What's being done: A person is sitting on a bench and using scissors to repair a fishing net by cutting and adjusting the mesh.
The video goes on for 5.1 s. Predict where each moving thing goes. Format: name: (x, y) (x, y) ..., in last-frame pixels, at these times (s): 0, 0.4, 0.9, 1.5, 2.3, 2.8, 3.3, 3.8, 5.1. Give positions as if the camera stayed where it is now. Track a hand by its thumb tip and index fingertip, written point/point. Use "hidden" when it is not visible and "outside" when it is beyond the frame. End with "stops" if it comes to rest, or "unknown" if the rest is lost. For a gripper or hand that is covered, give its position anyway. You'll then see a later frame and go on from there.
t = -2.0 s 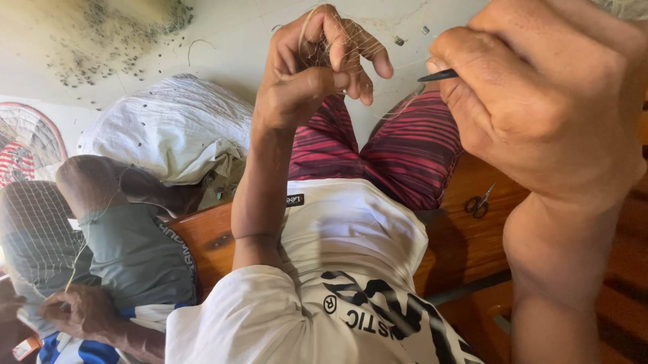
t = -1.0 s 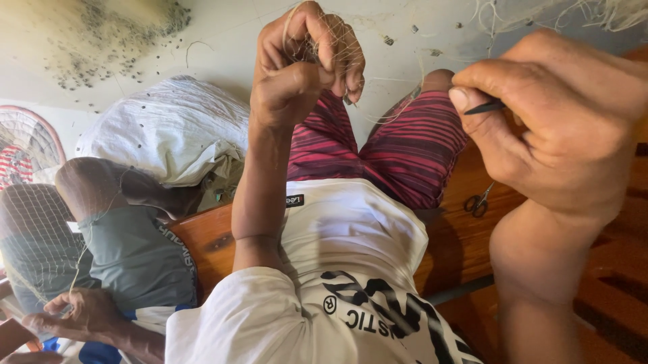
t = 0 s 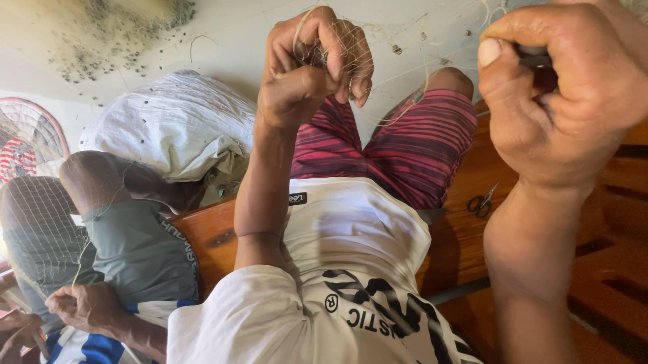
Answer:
black netting needle: (537, 60) (446, 164) (356, 145) (424, 86) (393, 85) (401, 171) (339, 191) (438, 75) (427, 83)
pale nylon fishing net: (338, 49) (344, 46) (350, 64) (338, 49) (348, 46) (349, 39) (352, 35) (350, 38) (342, 36)
left hand: (334, 89)/(331, 74) (352, 78)/(341, 64) (368, 104)/(347, 81) (355, 75)/(336, 66) (368, 68)/(351, 58) (363, 67)/(342, 55) (375, 72)/(338, 46) (376, 72)/(336, 51) (370, 74)/(326, 52)
right hand: (500, 27)/(492, 36) (415, 159)/(411, 149) (338, 132)/(339, 119) (406, 77)/(393, 64) (359, 90)/(358, 67) (399, 163)/(400, 151) (357, 207)/(336, 181) (409, 64)/(403, 56) (401, 78)/(394, 65)

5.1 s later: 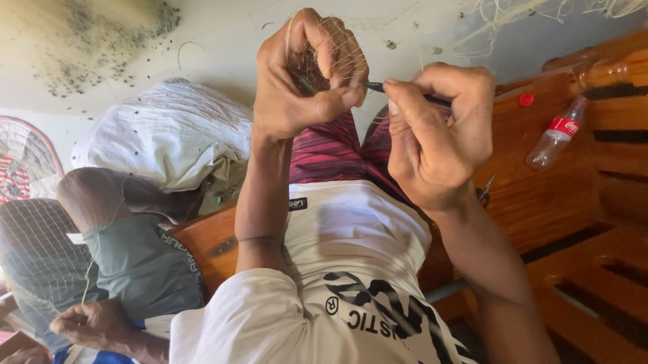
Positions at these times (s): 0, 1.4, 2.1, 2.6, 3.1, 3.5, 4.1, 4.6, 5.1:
black netting needle: (425, 96) (447, 91) (488, 100) (463, 92) (467, 94) (460, 88) (460, 99) (445, 85) (441, 80)
pale nylon fishing net: (336, 53) (360, 35) (359, 27) (361, 19) (359, 22) (349, 18) (349, 38) (356, 46) (353, 40)
left hand: (367, 88)/(321, 70) (368, 62)/(349, 50) (371, 71)/(342, 49) (377, 69)/(335, 45) (384, 67)/(334, 44) (371, 48)/(325, 39) (369, 72)/(328, 58) (378, 79)/(340, 64) (370, 75)/(334, 56)
right hand: (398, 92)/(391, 79) (411, 90)/(410, 85) (439, 104)/(435, 100) (421, 76)/(419, 73) (425, 70)/(422, 73) (416, 65)/(416, 70) (412, 66)/(414, 70) (375, 69)/(380, 67) (373, 76)/(382, 67)

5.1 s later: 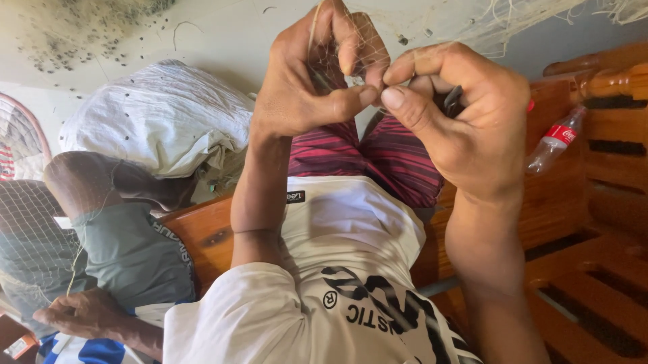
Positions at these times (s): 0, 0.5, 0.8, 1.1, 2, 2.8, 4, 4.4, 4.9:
black netting needle: (452, 99) (442, 98) (454, 95) (480, 144) (463, 159) (502, 139) (549, 128) (567, 124) (562, 119)
pale nylon fishing net: (364, 51) (367, 54) (372, 49) (361, 44) (366, 55) (358, 56) (357, 63) (339, 46) (363, 66)
left hand: (379, 87)/(344, 66) (375, 94)/(343, 74) (373, 89)/(346, 69) (370, 78)/(338, 62) (378, 87)/(348, 74) (369, 91)/(338, 78) (367, 98)/(334, 87) (345, 92)/(327, 75) (370, 103)/(344, 84)
right hand: (383, 89)/(392, 80) (388, 92)/(390, 87) (399, 83)/(398, 79) (417, 136)/(431, 112) (414, 136)/(397, 128) (441, 125)/(430, 115) (483, 116)/(466, 114) (520, 137)/(556, 65) (513, 93)/(499, 83)

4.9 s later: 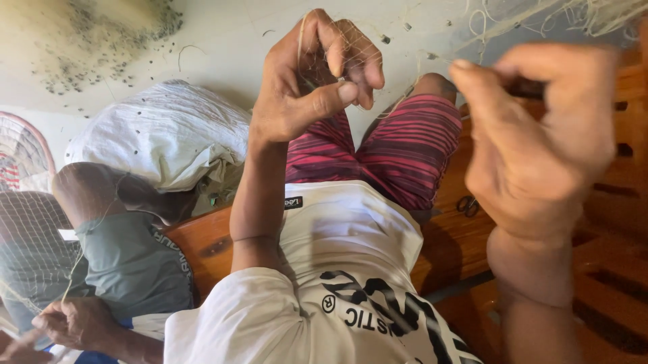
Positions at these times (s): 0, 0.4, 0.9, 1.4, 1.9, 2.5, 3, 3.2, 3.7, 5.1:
black netting needle: (526, 89) (562, 122) (521, 132) (492, 139) (468, 144) (443, 129) (412, 141) (378, 108) (356, 54) (331, 64)
pale nylon fishing net: (350, 53) (342, 58) (334, 49) (323, 22) (321, 11) outside outside outside (338, 2) (329, 4)
left hand: (358, 86)/(334, 70) (357, 91)/(330, 73) (360, 76)/(318, 68) (348, 54)/(306, 44) (349, 42)/(306, 33) (347, 31)/(304, 20) (357, 33)/(322, 21) (352, 34)/(325, 17) (359, 35)/(319, 20) (353, 37)/(311, 26)
right hand: (484, 72)/(469, 60) (551, 120)/(540, 97) outside/(608, 96) unknown

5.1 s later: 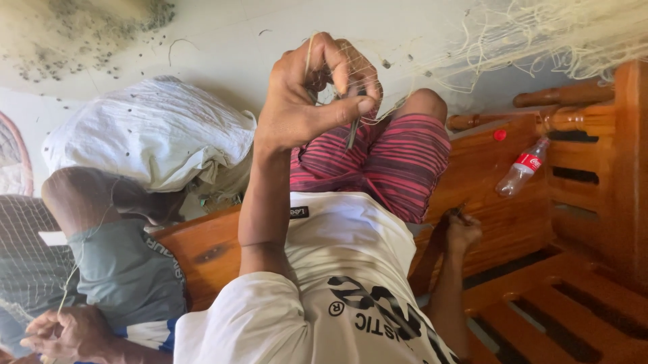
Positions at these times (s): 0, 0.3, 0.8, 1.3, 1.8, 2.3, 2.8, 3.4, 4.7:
black netting needle: (354, 123) (358, 128) (354, 141) (351, 144) (346, 146) (345, 148) (346, 146) (328, 120) (489, 265)
small black-handled scissors: (457, 213) (494, 176) (436, 124) (416, 119) (417, 119) (411, 121) (417, 120) (456, 205) (455, 218)
pale nylon fishing net: (356, 71) (361, 72) (361, 84) (359, 85) (355, 86) (353, 88) (353, 85) (318, 61) (360, 71)
left hand: (376, 99)/(339, 90) (381, 106)/(343, 94) (378, 119)/(343, 102) (380, 121)/(345, 107) (377, 122)/(341, 108) (377, 127)/(343, 109) (377, 122)/(345, 109) (346, 92)/(314, 79) (376, 93)/(353, 85)
right hand: (455, 216)/(463, 218) (476, 191)/(495, 173) (437, 137)/(458, 113) (427, 132)/(443, 106) (429, 129)/(443, 108) (424, 124)/(438, 107) (431, 130)/(446, 108) (451, 210)/(457, 209) (460, 258)/(502, 251)

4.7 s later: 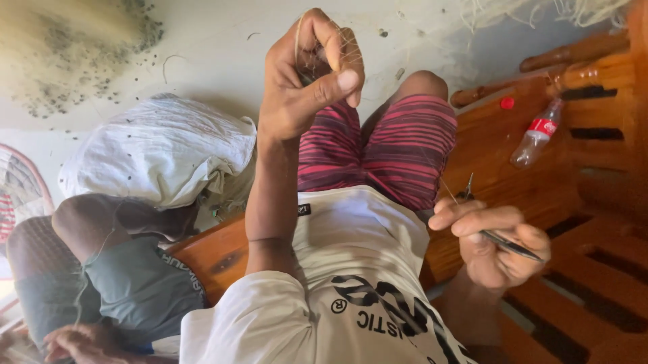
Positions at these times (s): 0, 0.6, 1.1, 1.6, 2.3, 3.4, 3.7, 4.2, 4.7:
black netting needle: (508, 244) (541, 269) (450, 161) (415, 136) (385, 144) (462, 149) (424, 134) (411, 138) (413, 136)
pale nylon fishing net: (338, 51) (319, 47) (354, 82) (374, 108) (364, 112) (372, 109) (369, 110) (370, 112) (372, 116)
left hand: (358, 72)/(334, 68) (350, 77)/(313, 74) (371, 107)/(347, 97) (388, 139)/(365, 125) (392, 138)/(375, 125) (387, 129)/(359, 122) (386, 134)/(364, 122) (388, 139)/(369, 127) (389, 141)/(367, 131)
right hand: (476, 239)/(521, 227) (527, 272)/(518, 263) (458, 170)/(440, 144) (437, 142)/(427, 124) (399, 153)/(394, 131) (476, 162)/(460, 136) (439, 138)/(431, 122) (426, 133)/(414, 124) (425, 138)/(414, 122)

